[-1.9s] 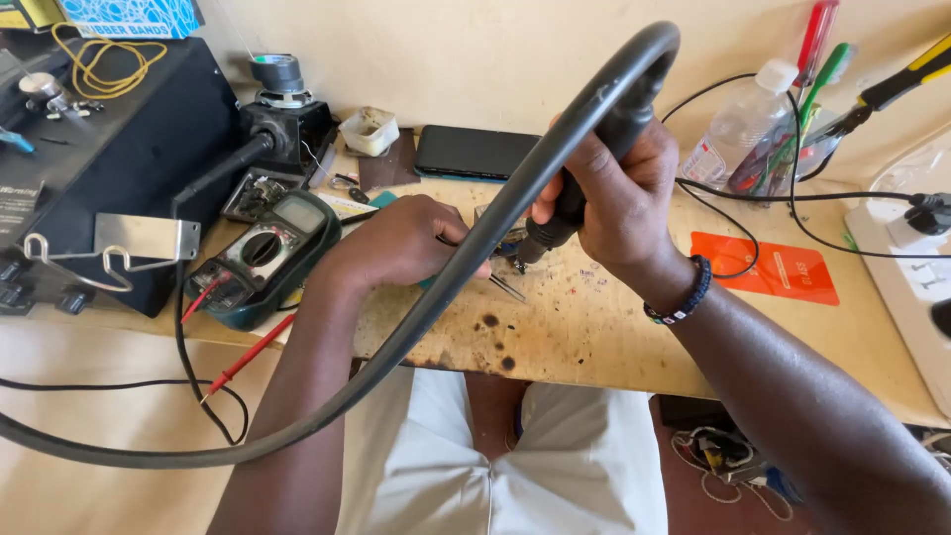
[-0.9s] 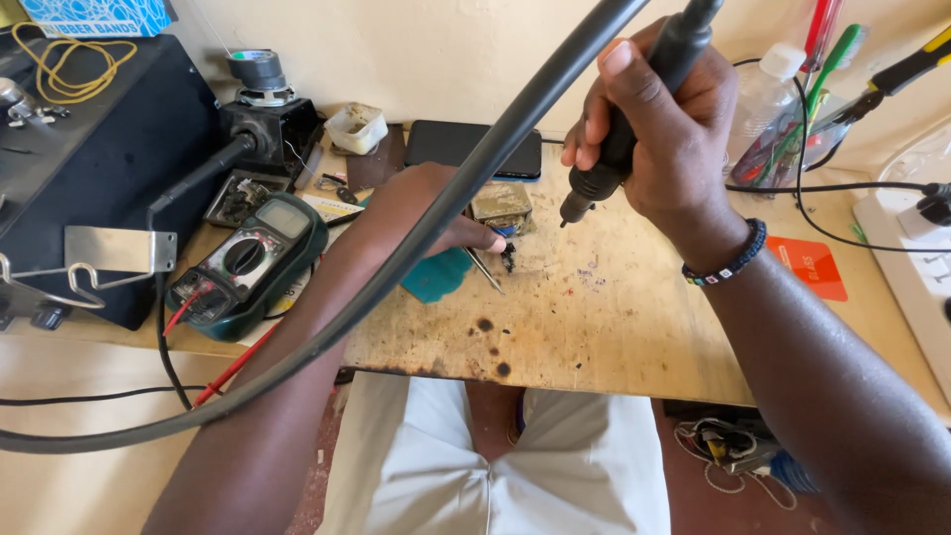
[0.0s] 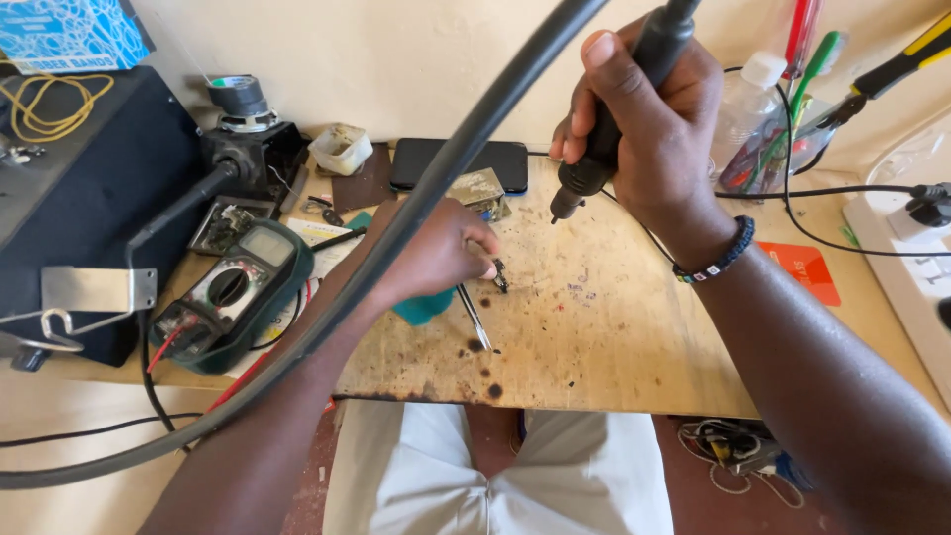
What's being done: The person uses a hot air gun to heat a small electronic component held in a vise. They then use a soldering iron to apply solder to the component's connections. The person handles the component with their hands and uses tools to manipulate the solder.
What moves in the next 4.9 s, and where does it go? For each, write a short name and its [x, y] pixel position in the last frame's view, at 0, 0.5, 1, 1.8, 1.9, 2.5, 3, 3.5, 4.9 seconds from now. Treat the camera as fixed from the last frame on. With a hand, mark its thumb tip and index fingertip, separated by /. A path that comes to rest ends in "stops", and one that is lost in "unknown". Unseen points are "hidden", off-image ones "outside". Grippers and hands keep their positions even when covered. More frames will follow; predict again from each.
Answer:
black hot air gun: [612, 126] [598, 101] [608, 122] [626, 106] [629, 108] [605, 135] [587, 158] [578, 170] [571, 175]
metal tweezers: [471, 312] [471, 312] [471, 312] [471, 312] [471, 312] [460, 204] [462, 226] hidden [474, 233]
small metal transformer: [477, 195] [477, 195] [477, 195] [513, 203] [515, 201] [500, 201] stops
small black circuit board: [499, 275] [506, 258] [516, 246] stops
left hand: [496, 267]/[494, 253] [497, 254]/[494, 263] [498, 214]/[469, 218] [523, 235]/[499, 166] [524, 234]/[501, 171] [487, 167]/[441, 196] [438, 219]/[452, 227] [451, 237]/[462, 243] [473, 239]/[465, 250]
right hand: [594, 39]/[602, 78] [577, 8]/[585, 50] [585, 45]/[593, 85] [613, 25]/[615, 63] [614, 21]/[616, 64] [609, 37]/[607, 93] [595, 77]/[579, 133] [587, 101]/[566, 120] [564, 112]/[567, 135]

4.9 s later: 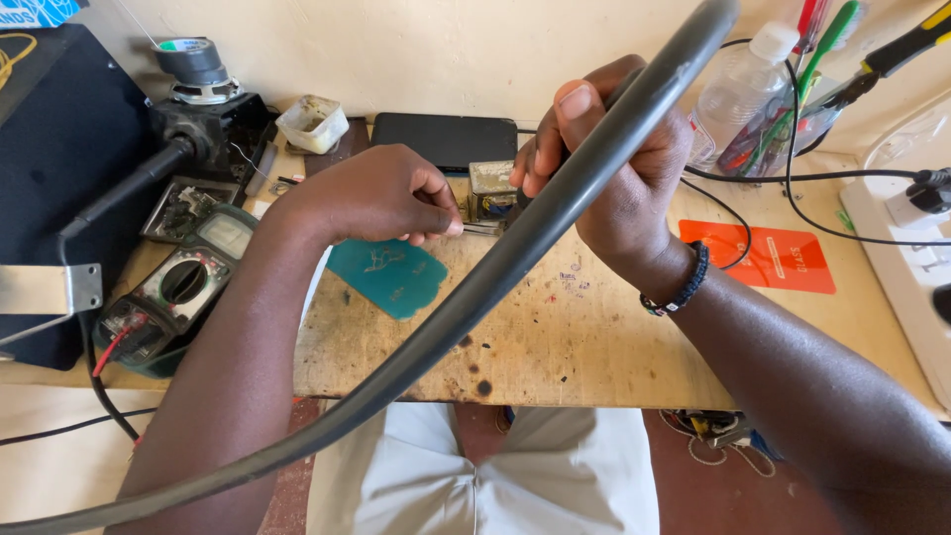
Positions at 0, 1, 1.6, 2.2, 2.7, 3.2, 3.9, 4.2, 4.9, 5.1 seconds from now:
right hand: [571, 91]/[572, 117] [569, 92]/[571, 121] [564, 111]/[564, 127] [561, 108]/[566, 130] [562, 107]/[567, 129] [563, 103]/[566, 125] [563, 99]/[565, 125] [561, 103]/[566, 123] stops

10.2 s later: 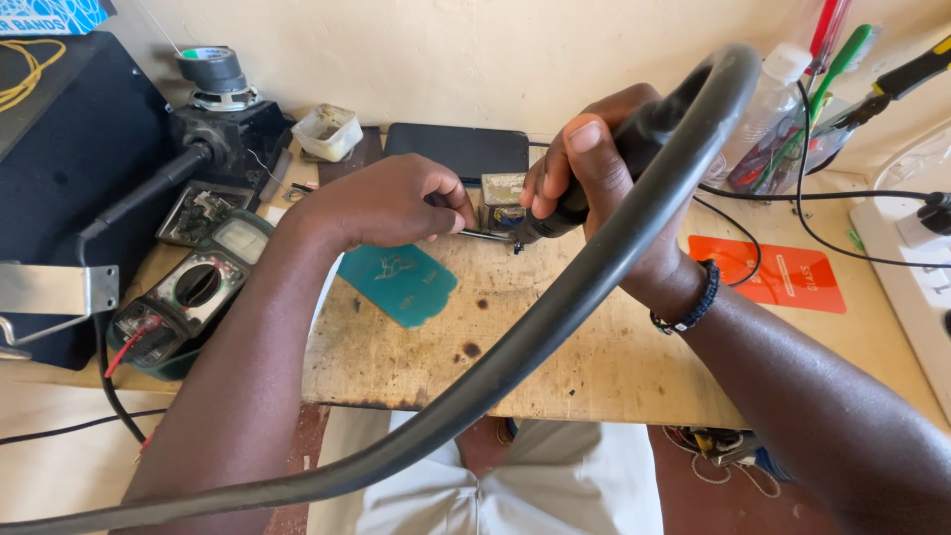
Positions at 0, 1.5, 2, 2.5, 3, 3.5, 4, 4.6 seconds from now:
right hand: [579, 129]/[580, 142] [569, 125]/[550, 201] [578, 124]/[572, 148] [574, 121]/[564, 173] [576, 123]/[566, 162] [583, 126]/[581, 142] stops

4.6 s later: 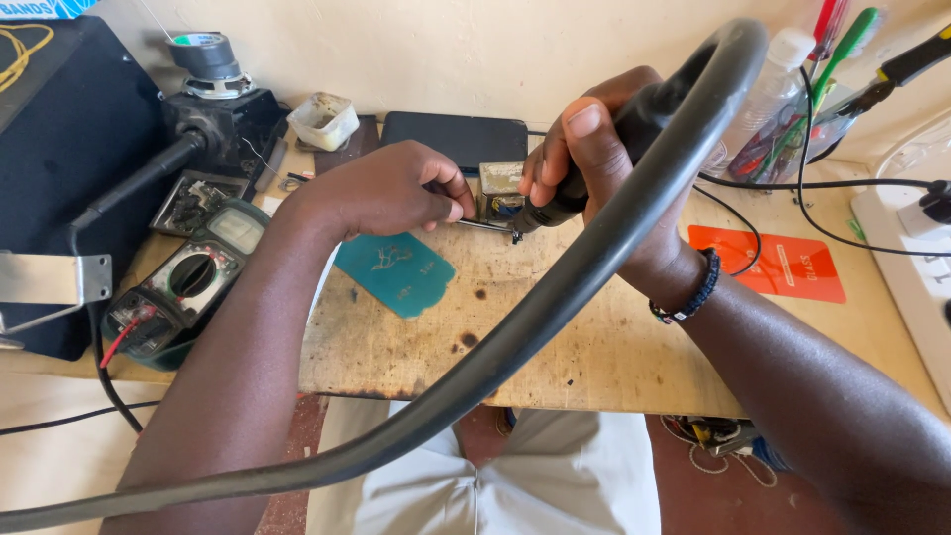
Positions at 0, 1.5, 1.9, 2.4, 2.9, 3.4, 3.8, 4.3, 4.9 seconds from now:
black hot air gun: [580, 177] [578, 176] [578, 179] [578, 179] [578, 180] [579, 178] [585, 175] [584, 174] outside
metal tweezers: [467, 221] [466, 220] [466, 220] [467, 220] [466, 219] [466, 221] [461, 221] [439, 209] [475, 241]
left hand: [459, 207]/[471, 222] [459, 208]/[469, 221] [459, 207]/[469, 220] [459, 208]/[469, 221] [461, 207]/[467, 221] [458, 208]/[468, 221] [441, 204]/[463, 222] [418, 194]/[434, 212] [458, 232]/[467, 238]
right hand: [578, 111]/[583, 125] [579, 113]/[579, 127] [571, 114]/[561, 149] [574, 115]/[569, 129] [575, 118]/[576, 131] [567, 112]/[559, 171] [578, 103]/[565, 172] [588, 103]/[585, 134] [496, 10]/outside

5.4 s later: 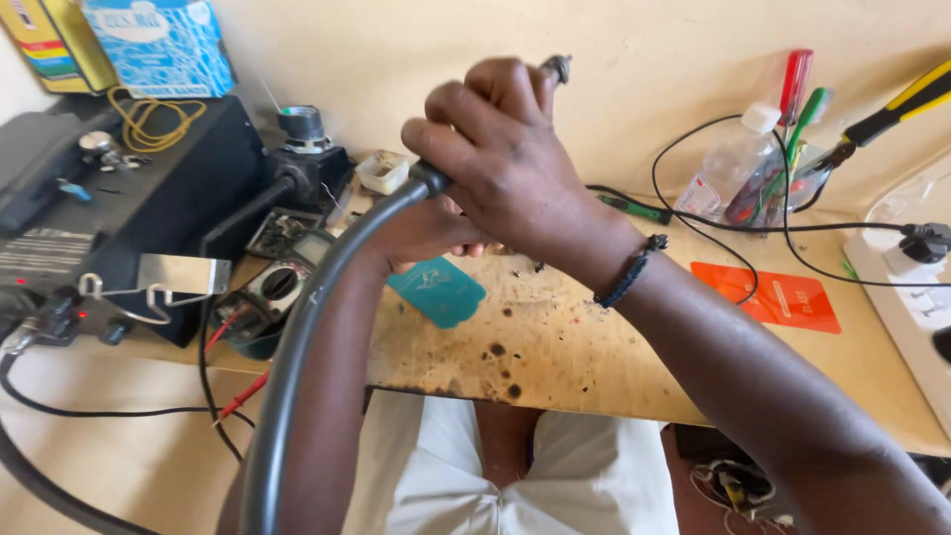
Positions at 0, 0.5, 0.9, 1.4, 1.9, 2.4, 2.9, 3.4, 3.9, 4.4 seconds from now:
black hot air gun: [483, 134] [433, 153] [358, 169] [189, 210] [132, 255] [157, 276] [143, 300] [129, 316] [139, 315] [139, 315]
metal tweezers: [500, 229] [491, 189] [483, 155] [469, 167] [454, 186] [459, 185] [458, 181] [439, 170] [438, 162] [549, 129]
left hand: [504, 230]/[486, 236] [423, 162]/[422, 179] [452, 164]/[391, 174] [467, 169]/[455, 171] [455, 193]/[447, 187] [459, 193]/[451, 187] [457, 191]/[452, 182] [437, 182]/[429, 185] [436, 173]/[434, 162] [555, 118]/[545, 126]
right hand: [407, 144]/[415, 139] [380, 207]/[357, 217] [283, 239]/[278, 240] [140, 325]/[103, 291] [90, 362]/[46, 342] [129, 369]/[86, 362] [113, 388]/[74, 391] [136, 360]/[136, 359] [535, 119]/[520, 129] [551, 174]/[558, 159]

